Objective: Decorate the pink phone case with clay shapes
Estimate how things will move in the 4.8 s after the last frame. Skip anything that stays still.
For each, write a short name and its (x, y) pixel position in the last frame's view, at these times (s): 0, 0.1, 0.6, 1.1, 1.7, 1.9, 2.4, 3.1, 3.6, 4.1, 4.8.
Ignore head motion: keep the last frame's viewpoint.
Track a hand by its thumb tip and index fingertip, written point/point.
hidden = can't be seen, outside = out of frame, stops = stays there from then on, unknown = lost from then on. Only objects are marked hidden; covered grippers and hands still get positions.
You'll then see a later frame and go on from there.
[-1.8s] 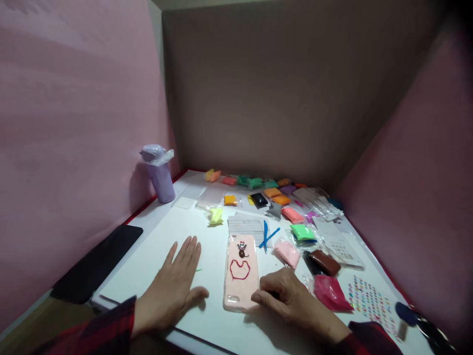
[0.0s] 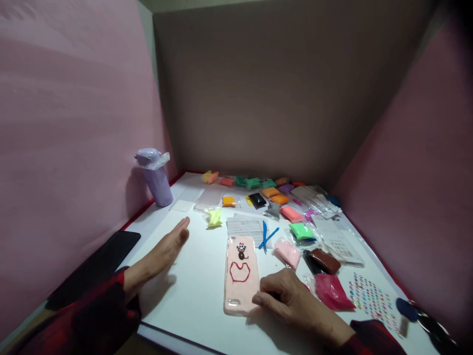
thin green clay strand: (169, 253) (169, 252) (164, 259) (160, 265) (173, 260) (177, 259) (187, 255) (192, 265) (193, 267) (196, 262) (188, 265)
left hand: (185, 232)/(190, 221) (171, 220)/(191, 217) (201, 254)/(202, 231) (213, 277)/(204, 239) (210, 267)/(203, 234) (212, 281)/(203, 243) (186, 218)/(196, 213) (194, 286)/(192, 244) (196, 282)/(195, 240) (203, 277)/(199, 240) (191, 244)/(194, 224)

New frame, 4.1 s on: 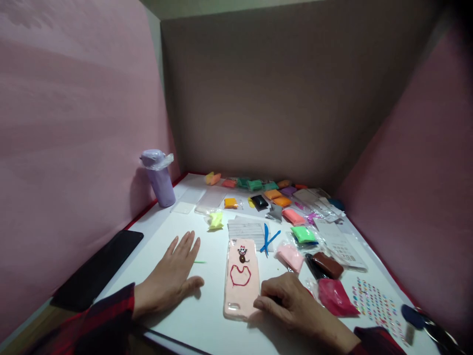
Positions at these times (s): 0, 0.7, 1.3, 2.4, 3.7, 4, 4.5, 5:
thin green clay strand: (198, 262) (190, 265) (195, 267) (204, 276) (186, 280) (191, 253) (185, 252) (192, 249)
left hand: (204, 277)/(201, 240) (194, 244)/(197, 224) (206, 278)/(201, 240) (206, 320)/(207, 260) (193, 298)/(187, 252) (199, 258)/(193, 231) (186, 236)/(189, 236) (190, 247)/(200, 244)

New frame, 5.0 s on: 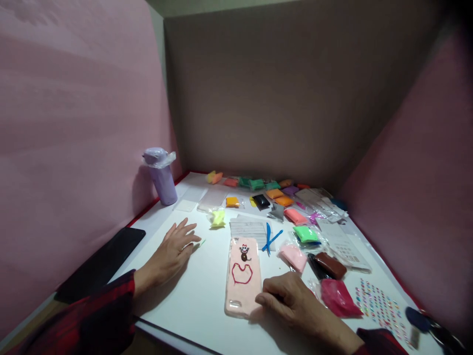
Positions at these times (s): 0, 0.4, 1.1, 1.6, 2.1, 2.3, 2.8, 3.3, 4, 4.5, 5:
thin green clay strand: (194, 248) (188, 259) (186, 250) (191, 252) (194, 253) (195, 249) (185, 258) (184, 258) (182, 260) (187, 249) (185, 268)
left hand: (192, 245)/(201, 242) (200, 252)/(207, 248) (172, 261)/(178, 248) (181, 270)/(188, 251) (193, 283)/(191, 252) (195, 278)/(192, 247) (182, 281)/(184, 262) (203, 296)/(207, 265) (205, 299)/(204, 266) (190, 262)/(201, 246) (191, 263)/(204, 248)

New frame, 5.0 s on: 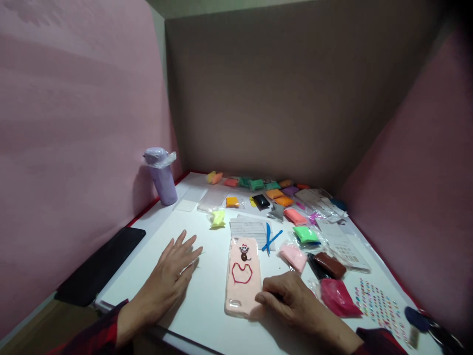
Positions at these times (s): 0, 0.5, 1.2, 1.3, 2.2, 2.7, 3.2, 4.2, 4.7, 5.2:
thin green clay strand: (185, 267) (197, 259) (191, 263) (191, 263) (187, 260) (190, 266) (204, 266) (207, 269) (191, 263) (190, 267)
left hand: (191, 263)/(204, 248) (201, 272)/(212, 261) (203, 263)/(209, 269) (203, 263)/(209, 268) (198, 277)/(208, 278) (190, 267)/(202, 259) (203, 273)/(211, 277) (207, 269)/(212, 266) (167, 266)/(181, 260) (171, 274)/(181, 266)

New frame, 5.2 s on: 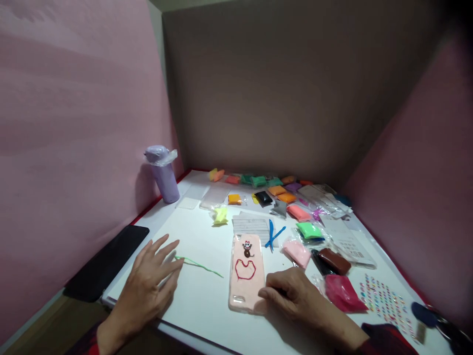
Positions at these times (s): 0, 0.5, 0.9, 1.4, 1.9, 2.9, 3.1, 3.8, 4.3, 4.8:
thin green clay strand: (194, 263) (190, 259) (188, 261) (198, 256) (262, 277) (257, 275) (258, 280) (250, 283) stops
left hand: (175, 271)/(184, 263) (175, 262)/(179, 261) (173, 262)/(177, 256) (196, 251)/(191, 253) (263, 276)/(254, 272) (246, 273)/(247, 278) (246, 276)/(250, 278) (245, 283)/(249, 288) (244, 279)/(250, 287) (238, 269)/(243, 276)
right hand: (262, 288)/(282, 305) (262, 288)/(282, 305) (263, 288)/(282, 306) (263, 281)/(284, 300) (287, 276)/(270, 251) (267, 278)/(266, 282) (267, 285)/(262, 277) (265, 290)/(263, 296) (263, 291)/(261, 297) (262, 294)/(260, 302)

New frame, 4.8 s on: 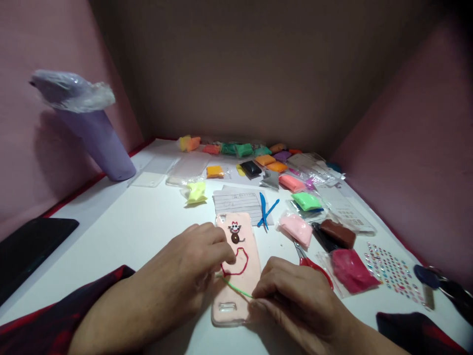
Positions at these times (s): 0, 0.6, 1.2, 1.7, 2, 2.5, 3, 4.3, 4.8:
left hand: (222, 269)/(230, 280) (218, 270)/(221, 280) (219, 267)/(222, 282) (225, 281)/(222, 300) (229, 283)/(222, 302) (213, 268)/(215, 286) (213, 265)/(214, 282) (225, 282)/(217, 305) (219, 273)/(225, 296)
right hand: (261, 303)/(259, 315) (260, 302)/(257, 311) (263, 303)/(257, 314) (264, 305)/(258, 317) (263, 302)/(257, 316) (264, 305)/(257, 317) (263, 304)/(255, 316) (267, 296)/(259, 304) (262, 286)/(254, 291)

